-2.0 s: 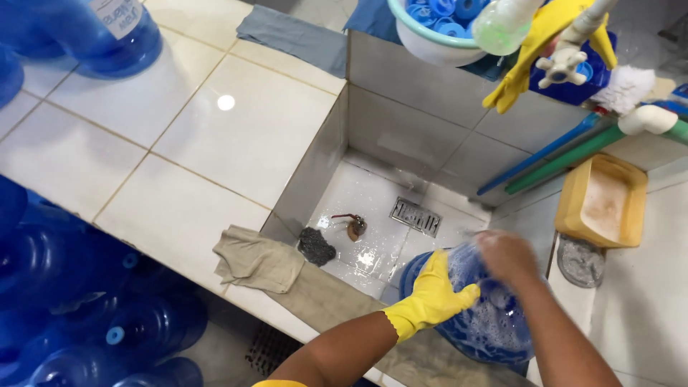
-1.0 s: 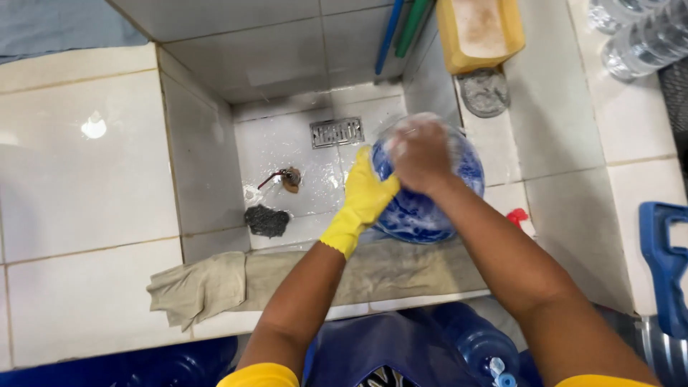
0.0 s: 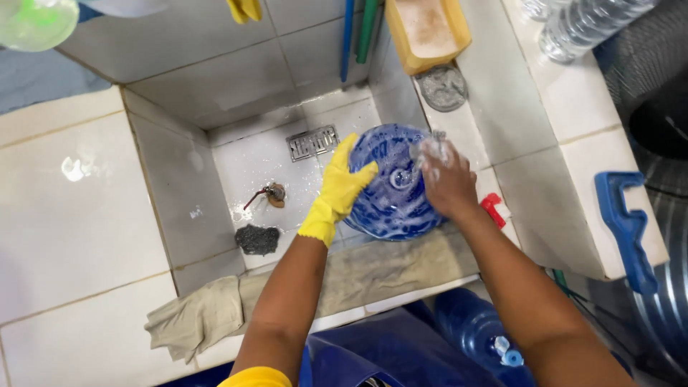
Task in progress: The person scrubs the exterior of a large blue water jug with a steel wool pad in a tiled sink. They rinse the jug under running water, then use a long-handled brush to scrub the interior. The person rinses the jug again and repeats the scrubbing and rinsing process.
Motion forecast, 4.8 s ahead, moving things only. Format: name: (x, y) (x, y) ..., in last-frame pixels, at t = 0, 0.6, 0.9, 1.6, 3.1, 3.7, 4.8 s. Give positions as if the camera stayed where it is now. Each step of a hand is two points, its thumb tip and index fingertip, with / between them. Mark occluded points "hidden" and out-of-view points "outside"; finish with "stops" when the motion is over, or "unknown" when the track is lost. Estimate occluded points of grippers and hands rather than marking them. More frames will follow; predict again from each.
large blue water jug: (393, 182) (358, 182) (341, 183) (294, 187) (194, 193) (232, 171) (246, 175)
gray steel wool scrubbing pad: (432, 151) (431, 126) (452, 149) stops
left hand: (382, 166)/(359, 137) (336, 177)/(307, 154) (312, 176)/(290, 162) (291, 198)/(240, 172) (167, 188)/(165, 165) (188, 160)/(187, 145) (228, 164)/(222, 167)
right hand: (421, 163)/(421, 146) (428, 127)/(425, 121) (397, 155)/(405, 140) (346, 129)/(360, 127) outside (211, 167)/(228, 153) (208, 145)/(208, 143)

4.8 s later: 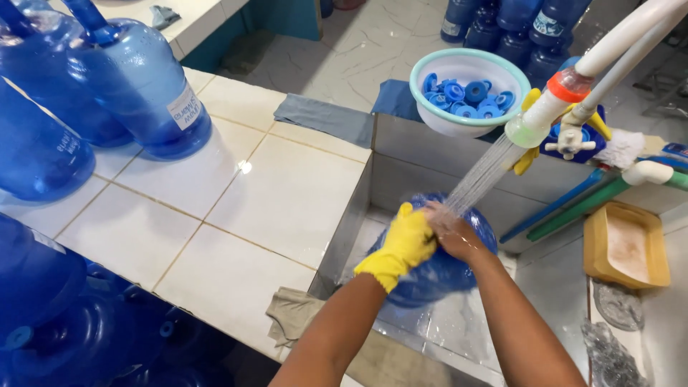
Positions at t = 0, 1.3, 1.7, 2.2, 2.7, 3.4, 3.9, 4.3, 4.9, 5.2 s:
large blue water jug: (435, 252) (420, 207) (427, 255) (443, 237) (415, 231) (414, 265) (431, 236) (413, 208) (405, 207) (419, 259)
left hand: (433, 237)/(427, 236) (423, 193)/(421, 190) (428, 252)/(429, 256) (423, 220)/(418, 206) (417, 221)/(384, 200) (411, 257)/(386, 222) (431, 209)/(425, 211) (418, 195)/(415, 186) (400, 196)/(399, 202) (419, 269)/(421, 259)
right hand: (429, 218)/(423, 216) (430, 233)/(451, 219) (414, 208)/(417, 215) (494, 247)/(502, 239) (431, 235)/(437, 230) (422, 218)/(422, 221) (474, 239)/(486, 228) (435, 216)/(436, 216) (448, 223)/(453, 220) (399, 209)/(406, 214)

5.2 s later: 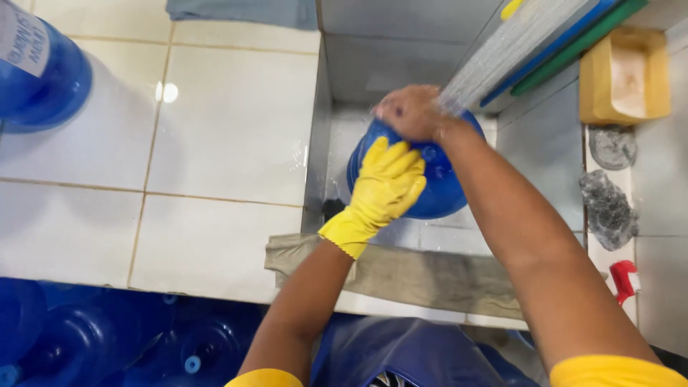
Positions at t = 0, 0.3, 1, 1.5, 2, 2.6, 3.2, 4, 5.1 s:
large blue water jug: (417, 163) (422, 142) (424, 120) (440, 162) (419, 158) (424, 150) (415, 147) (402, 116) (414, 165)
left hand: (424, 178)/(424, 166) (436, 132)/(441, 130) (425, 124)/(420, 115) (426, 139)/(417, 111) (370, 150)/(353, 151) (396, 125)/(383, 98) (390, 135)/(381, 114) (373, 90)/(364, 72) (391, 164)/(391, 137)
right hand: (379, 107)/(386, 108) (516, 53)/(565, 22) outside (482, 155)/(496, 138) (451, 170)/(473, 141) (472, 157)/(489, 131) (496, 111)/(543, 72) (546, 6)/outside (374, 104)/(380, 107)

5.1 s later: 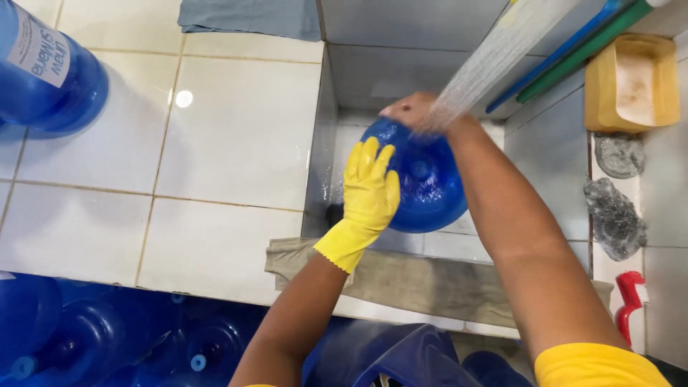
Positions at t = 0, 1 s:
large blue water jug: (414, 175) (430, 146)
left hand: (391, 174)/(390, 148) (476, 121)/(465, 107)
right hand: (375, 116)/(382, 118) (462, 141)/(473, 123)

